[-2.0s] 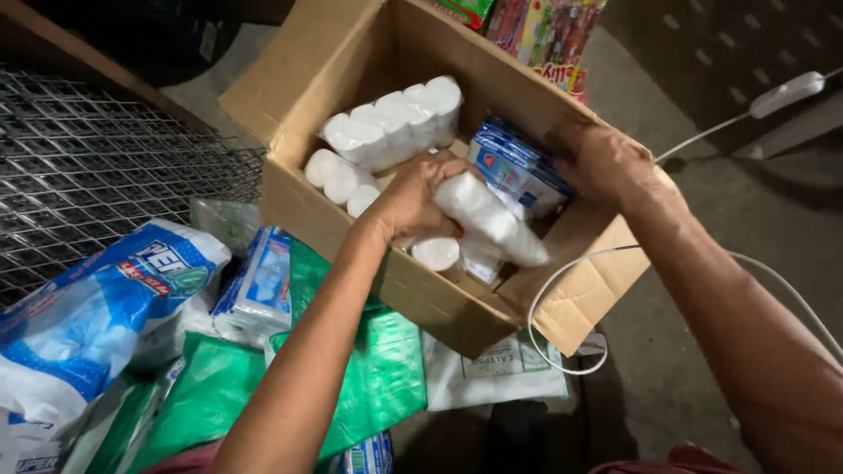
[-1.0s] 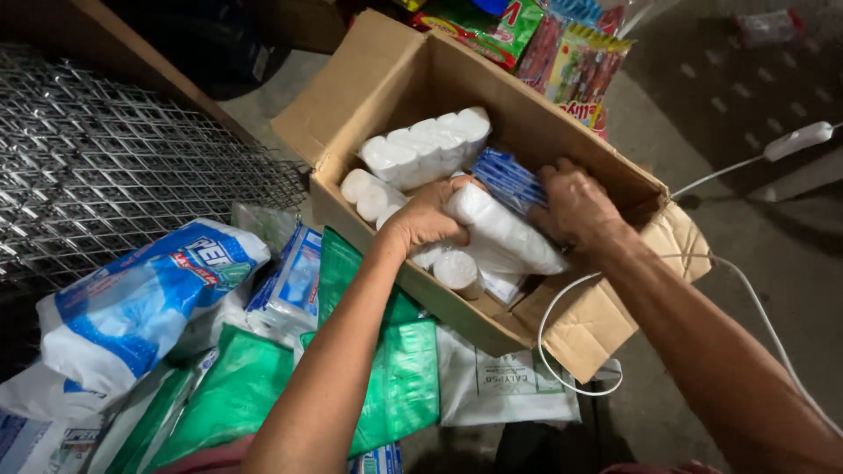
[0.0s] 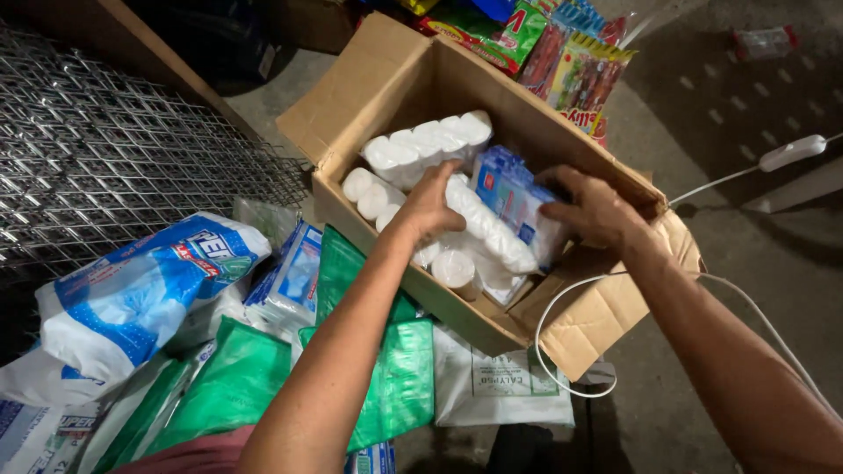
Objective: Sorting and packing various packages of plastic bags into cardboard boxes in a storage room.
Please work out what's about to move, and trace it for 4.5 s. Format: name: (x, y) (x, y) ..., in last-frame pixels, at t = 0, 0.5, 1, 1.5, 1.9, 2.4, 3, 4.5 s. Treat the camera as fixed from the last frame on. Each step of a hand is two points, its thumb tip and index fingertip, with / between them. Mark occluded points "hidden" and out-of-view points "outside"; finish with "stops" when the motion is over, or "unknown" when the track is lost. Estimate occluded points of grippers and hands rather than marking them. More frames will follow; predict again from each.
white pack of small bag rolls: (490, 226) (501, 220) (483, 220) (471, 226) (500, 198) (444, 178) (249, 222) hidden
bundle of blue bag packets: (519, 204) (514, 189) (507, 180) (512, 270) (512, 270) (512, 270) (512, 270) hidden
left hand: (460, 223)/(459, 160) (470, 223)/(472, 169) (470, 224)/(463, 164) (460, 187)/(429, 141) (463, 178)/(457, 153) (368, 175)/(376, 137) (11, 298)/(75, 235) unknown
right hand: (545, 208)/(540, 176) (536, 241)/(524, 179) (506, 259)/(512, 200) (501, 256)/(510, 221) (526, 209)/(536, 156) (493, 235)/(483, 185) (361, 262)/(363, 208) outside

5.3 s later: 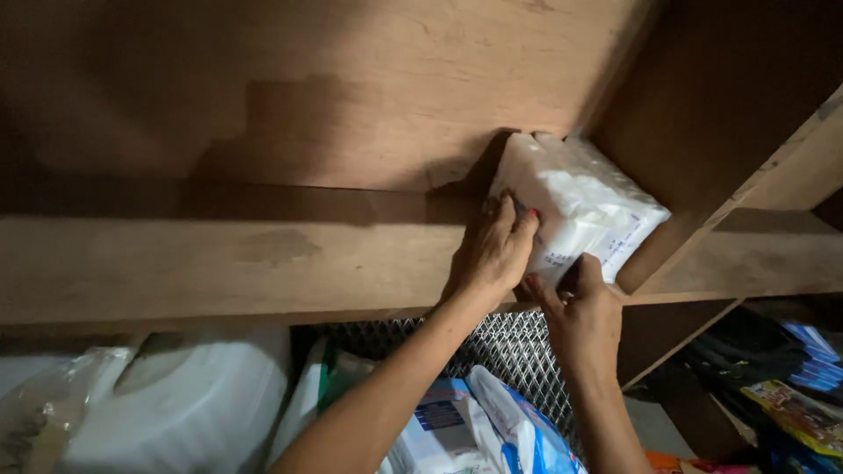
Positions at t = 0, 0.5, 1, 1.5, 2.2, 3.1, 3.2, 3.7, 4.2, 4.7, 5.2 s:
white pack of small bag rolls: (547, 208) (542, 192) (538, 191) (548, 179) (548, 184) hidden hidden hidden hidden hidden hidden
left hand: (534, 212)/(505, 188) (528, 208)/(504, 190) (548, 233)/(524, 197) (550, 256)/(539, 208) (542, 253)/(533, 212) outside outside outside outside outside outside
right hand: (532, 277)/(567, 273) (528, 259)/(567, 253) (542, 266)/(558, 263) (571, 240)/(583, 220) (557, 245)/(576, 231) outside outside outside outside outside outside

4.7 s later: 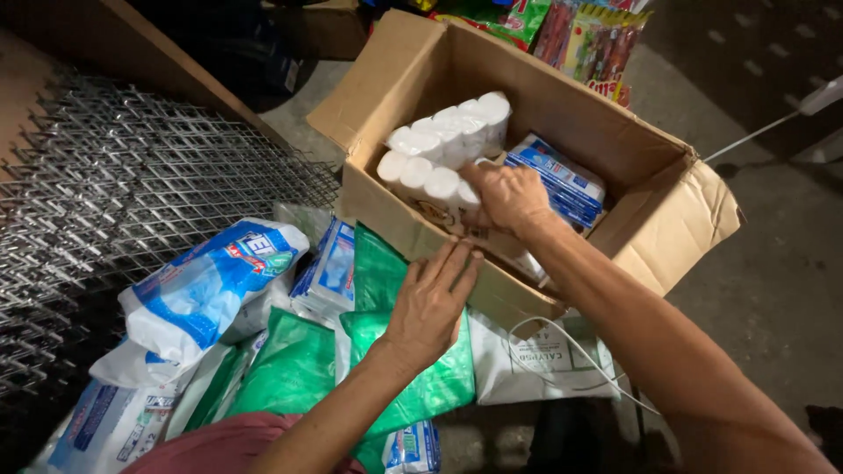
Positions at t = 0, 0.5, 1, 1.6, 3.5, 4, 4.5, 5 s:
Queenbee pack of bag rolls: (454, 204) (508, 127) (535, 143) (544, 170) hidden hidden hidden (516, 219)
green pack of plastic bags: (287, 366) (287, 366) (287, 366) (287, 366) (287, 366) (304, 414) (336, 371) (385, 331)
glossy green pack of plastic bags: (419, 371) (419, 371) (419, 371) (419, 371) (419, 371) (419, 371) (419, 371) (461, 416)
left hand: (454, 300)/(477, 253) (452, 293)/(471, 249) (453, 298)/(474, 249) (502, 174)/(466, 70) (277, 260)/(272, 237) outside/(249, 461) outside outside
right hand: (466, 217)/(468, 170) (523, 149)/(537, 87) (556, 157)/(576, 112) (553, 178)/(556, 136) unknown

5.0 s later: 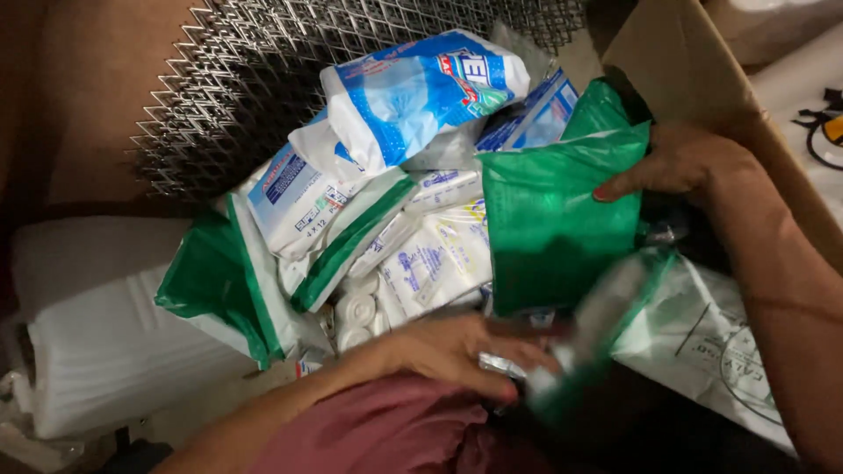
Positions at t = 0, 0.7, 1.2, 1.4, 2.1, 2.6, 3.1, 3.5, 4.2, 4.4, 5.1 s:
green pack of plastic bags: (560, 217) (653, 264) (687, 254) stops
large blue and white plastic package: (421, 95) (421, 95) (421, 95) (421, 95) (402, 44) (375, 5) (362, 13) (418, 60) (412, 80) stops
white bag pack with purple and yellow print: hidden hidden hidden hidden (459, 118) (453, 100) (442, 90) (447, 140) (540, 85) (770, 34) outside
left hand: (504, 396)/(550, 367) (443, 217)/(447, 178) (452, 190)/(458, 174) (463, 193)/(476, 175) (404, 39)/(393, 13) outside outside (415, 82)/(427, 38) (501, 135)/(485, 67) (670, 92)/outside (811, 163)/(827, 103)
right hand: (602, 203)/(614, 170) (636, 196)/(680, 199) (483, 191)/(492, 176) (474, 178)/(498, 164) (453, 165)/(464, 115) (452, 149)/(431, 122) (449, 118)/(427, 96) (479, 138)/(450, 107) (556, 120)/(616, 4) (764, 51)/outside outside

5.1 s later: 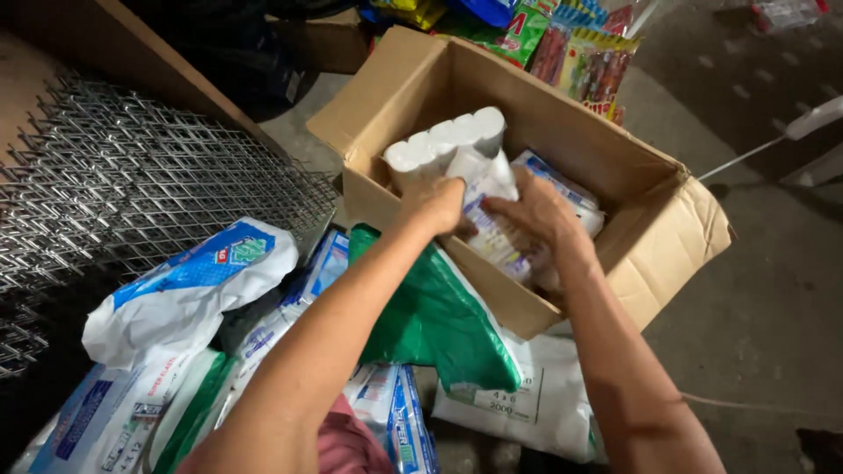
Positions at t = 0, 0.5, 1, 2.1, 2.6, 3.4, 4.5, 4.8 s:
white bag pack with purple and yellow print: (490, 217) (482, 216) (503, 232) (503, 232) (503, 232) (503, 232) hidden hidden
white roll pack with blue lettering: hidden hidden hidden hidden (230, 362) (289, 288) (543, 199) (508, 225)
left hand: (474, 225)/(462, 191) (465, 195)/(461, 164) (313, 291)/(310, 285) (249, 346)/(268, 273) (243, 352)/(265, 270) (303, 263)/(318, 245) (492, 184)/(473, 154) (482, 213)/(461, 172)
right hand: (485, 202)/(511, 187) (479, 189)/(489, 163) (352, 274)/(353, 256) (277, 335)/(258, 313) (273, 334)/(246, 337) (328, 262)/(322, 230) (524, 202)/(529, 171) (485, 227)/(502, 174)

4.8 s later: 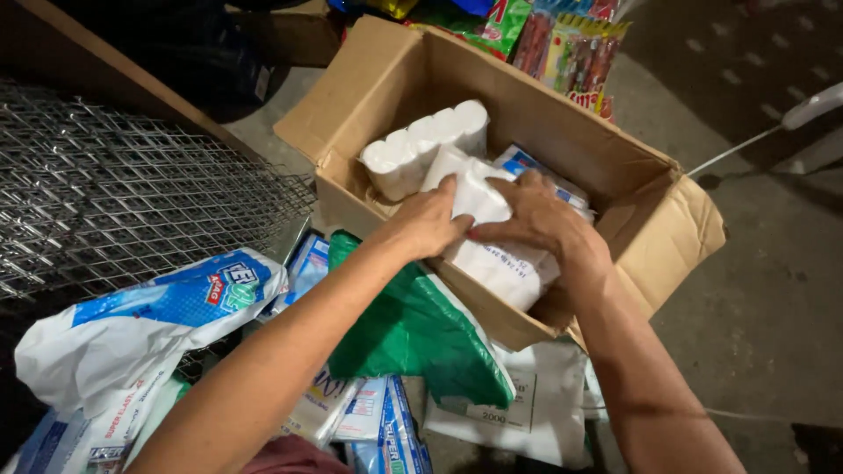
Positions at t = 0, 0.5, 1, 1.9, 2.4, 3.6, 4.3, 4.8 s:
white roll pack with blue lettering: (501, 237) (519, 228) (500, 237) (500, 237) (500, 237) (500, 237) (500, 237) hidden
white bag pack with purple and yellow print: (316, 402) (316, 402) (324, 408) (344, 416) (351, 443) (382, 341) (377, 361) (441, 222)
left hand: (471, 217)/(448, 173) (413, 279)/(413, 250) (287, 383)/(279, 364) (306, 409)/(278, 391) outside (308, 393)/(312, 358) (310, 374)/(335, 355) (369, 216)/(410, 223)
right hand: (475, 233)/(491, 175) (412, 254)/(391, 198) (348, 419)/(354, 398) (340, 464)/(341, 460) outside/(352, 471) (382, 316)/(379, 319) (363, 368)/(354, 344) (443, 193)/(440, 195)

